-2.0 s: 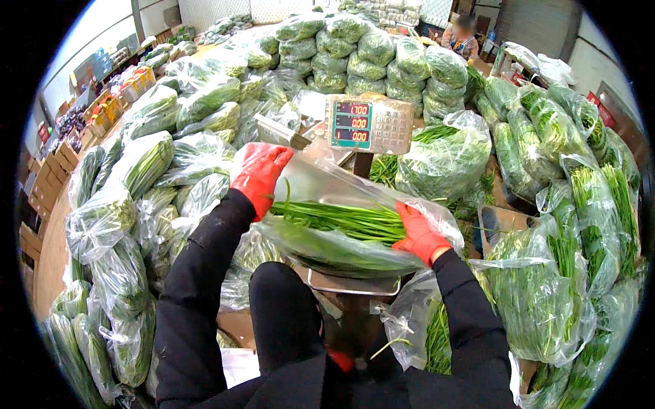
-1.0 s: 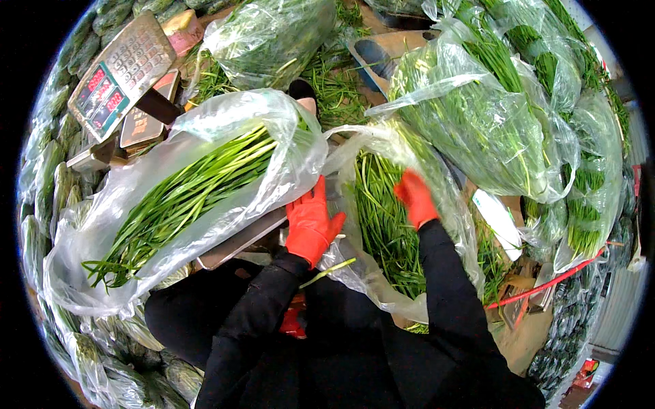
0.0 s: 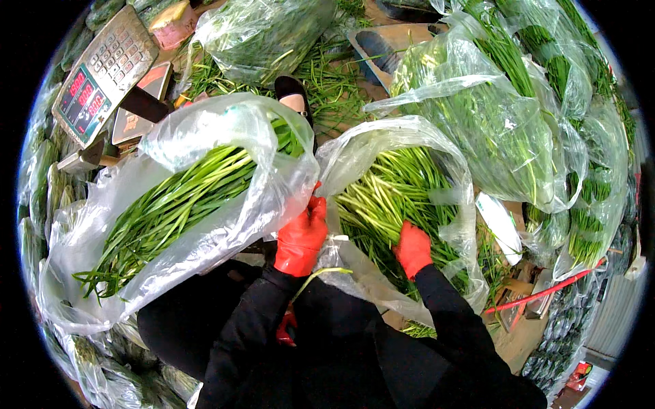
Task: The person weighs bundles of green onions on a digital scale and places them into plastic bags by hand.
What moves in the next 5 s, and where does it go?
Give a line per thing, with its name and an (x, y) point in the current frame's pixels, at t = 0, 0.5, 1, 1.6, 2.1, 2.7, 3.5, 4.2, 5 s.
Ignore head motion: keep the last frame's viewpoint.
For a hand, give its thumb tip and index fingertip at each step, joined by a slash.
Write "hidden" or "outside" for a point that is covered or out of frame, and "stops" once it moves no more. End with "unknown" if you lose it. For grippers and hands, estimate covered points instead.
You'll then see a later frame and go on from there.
large open plastic sack of green onions: (399, 215) (394, 216) (400, 221) (398, 239) stops
bunch of green onions: (394, 225) (393, 216) (396, 220) (511, 265) (411, 291) (531, 261) (421, 239) (416, 235) hidden
left hand: (320, 203)/(315, 186) (307, 211)/(302, 196) (311, 211)/(307, 197) (417, 300)/(420, 266) (383, 307)/(397, 316) (428, 354)/(447, 318) (392, 301)/(385, 284) (386, 291)/(384, 283) (330, 295)/(318, 279)
right hand: (394, 246)/(406, 227) (377, 198)/(399, 166) (370, 211)/(385, 182) (538, 252)/(557, 231) (368, 361)/(381, 329) (412, 293)/(412, 282) (411, 278)/(403, 259) (396, 291)/(385, 280) outside/(485, 338)

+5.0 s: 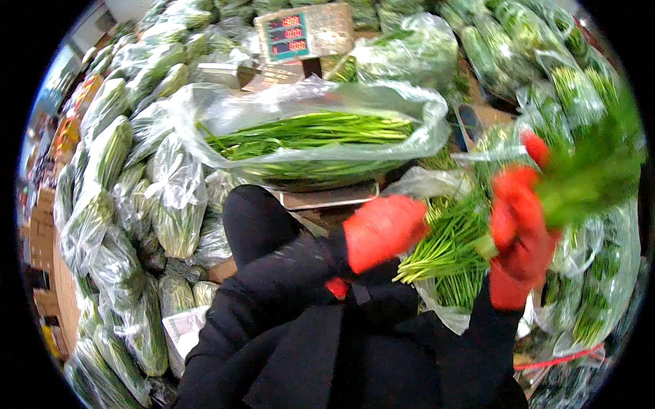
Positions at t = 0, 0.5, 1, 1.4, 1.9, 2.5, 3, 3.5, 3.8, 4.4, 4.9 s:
clear plastic bag of green onions: (312, 136) (292, 138) (292, 137) (293, 143) (315, 146) (317, 142) (317, 142) (317, 142) (317, 142) (298, 136) (265, 134)
bunch of green onions: (578, 179) (287, 125) (285, 134) (284, 134) (284, 134) hidden hidden hidden hidden hidden hidden
small bunch of green onions: hidden hidden hidden hidden hidden (458, 228) (454, 252) (522, 242) (564, 102) (297, 126) (276, 136)
left hand: (411, 232)/(408, 218) (182, 138)/(194, 100) (198, 138)/(199, 107) (143, 152)/(132, 136) (211, 125)/(218, 127) (124, 168)/(122, 153) (170, 186)/(172, 172) (197, 190)/(202, 176) (314, 188)/(325, 170) (217, 152)/(212, 98) (174, 148)/(163, 122)
right hand: (505, 189)/(510, 147) (382, 118)/(382, 114) (376, 140)/(364, 106) (410, 137)/(452, 96) (418, 136)/(419, 145) (446, 222)/(449, 244) (424, 270)/(417, 279) (526, 269)/(515, 253) (523, 137)/(487, 103) (392, 123)/(388, 113) (393, 157)/(407, 118)

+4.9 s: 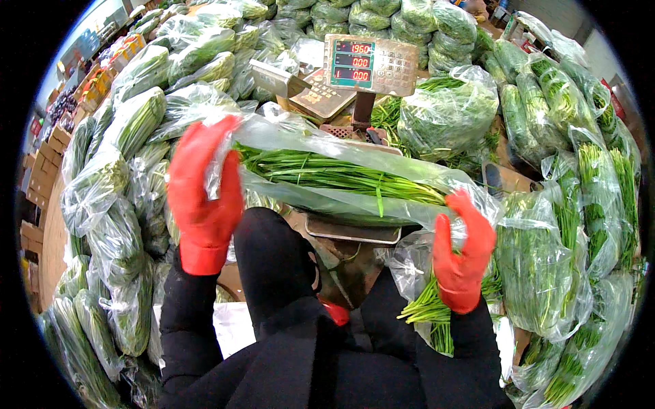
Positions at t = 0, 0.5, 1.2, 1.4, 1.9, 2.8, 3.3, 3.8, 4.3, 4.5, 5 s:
clear plastic bag of green onions: (343, 176) (345, 177) (349, 170) (344, 173) (346, 171) (358, 193) (355, 179) (362, 179) (365, 181) stops
few green onion stalks: hidden hidden hidden hidden (372, 166) (508, 284) (472, 291) hidden hidden hidden hidden
left hand: (234, 155)/(232, 124) (259, 185)/(232, 153) (378, 188)/(388, 173) (378, 172)/(389, 155) (397, 185)/(398, 181) (394, 193)/(406, 174) (349, 169)/(347, 168) (368, 194)/(374, 174) (374, 186)/(376, 168) (366, 209)/(382, 174) (304, 183)/(257, 148)
right hand: (439, 221)/(463, 191) (456, 225)/(469, 219) (484, 216)/(493, 203) (425, 233)/(425, 216) (411, 178)/(411, 170) (536, 321)/(535, 312) (489, 326)/(495, 321) (447, 231)/(471, 221) (471, 228)/(484, 214) (482, 253)/(496, 239) (490, 254)/(525, 231)

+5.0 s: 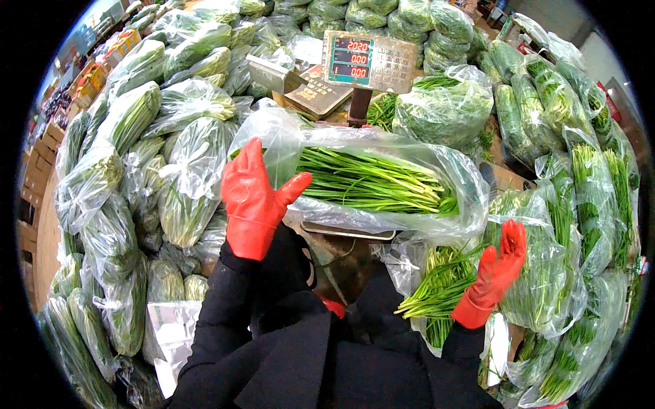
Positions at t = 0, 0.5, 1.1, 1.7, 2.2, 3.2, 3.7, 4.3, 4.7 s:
clear plastic bag of green onions: (363, 182) (361, 181) (359, 143) (354, 185) (355, 187) (361, 189) (355, 174) (354, 186) (359, 191)
left hand: (305, 179)/(260, 144) (270, 130)/(285, 123) outside/(262, 1) (361, 178)/(361, 164) (391, 193)/(388, 197) (320, 127)/(335, 126) (385, 176)/(390, 146) (353, 194)/(364, 175) (348, 170)/(345, 159)
right hand: (486, 248)/(520, 227) (461, 154)/(448, 155) (546, 91)/(525, 78) (392, 142)/(368, 130) (387, 142)/(361, 141) (380, 187)/(379, 158) (401, 166)/(374, 159) (387, 168)/(371, 161) (388, 175)/(372, 169)

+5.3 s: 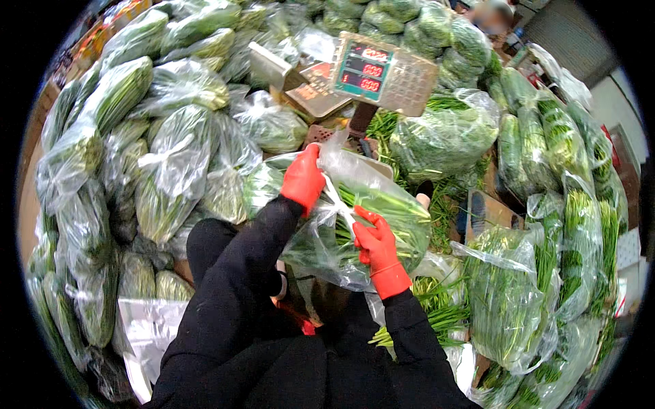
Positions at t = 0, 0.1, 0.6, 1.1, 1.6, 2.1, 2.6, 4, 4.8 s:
clear plastic bag of green onions: (343, 220) (340, 219) (330, 210) (401, 244) outside (572, 24) outside hidden hidden
left hand: (320, 173)/(318, 161) (310, 175)/(309, 163) (290, 241)/(282, 211) (349, 292)/(368, 297) (414, 344)/(424, 367) (505, 22)/(488, 20) (424, 132)/(435, 139) (276, 193)/(292, 192) (170, 277)/(181, 278)
right hand: (354, 226)/(356, 215) (350, 231)/(355, 216) (342, 217)/(350, 201) (485, 239)/(484, 227) outside/(520, 392) unknown

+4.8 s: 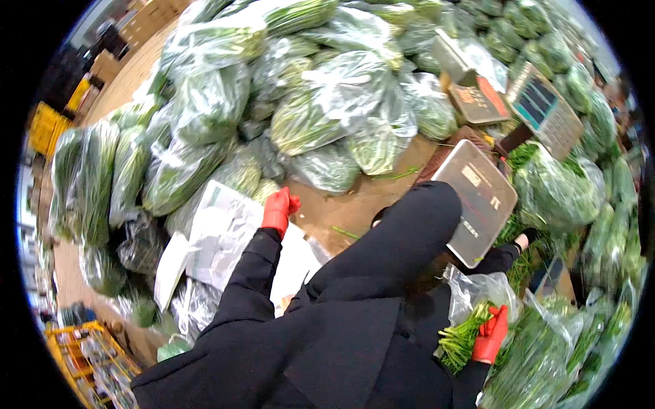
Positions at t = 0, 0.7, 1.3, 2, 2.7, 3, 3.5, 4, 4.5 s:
empty clear plastic bag: (230, 235) (235, 244) (238, 249) (206, 243) (402, 239) (518, 205) (522, 301) (506, 327) (480, 332)
stack of empty plastic bags: (230, 240) (230, 240) (230, 240) (267, 242) (283, 198) (285, 241) (297, 236) (299, 223) (292, 235)
left hand: (287, 186)/(295, 193) (314, 244)/(305, 238) (256, 208)/(253, 213) (271, 195)/(259, 202) (357, 249)/(351, 199) (267, 251)/(262, 249) (308, 214)/(309, 195) (301, 229)/(305, 218) (309, 232)/(313, 214)
right hand: (504, 308)/(494, 306) (499, 289)/(494, 286) (503, 292)/(498, 292) (478, 175)/(473, 167) (534, 157)/(531, 137) (588, 195)/(575, 170) (541, 305)/(543, 276) (493, 320)/(500, 298) (477, 343)/(485, 324)

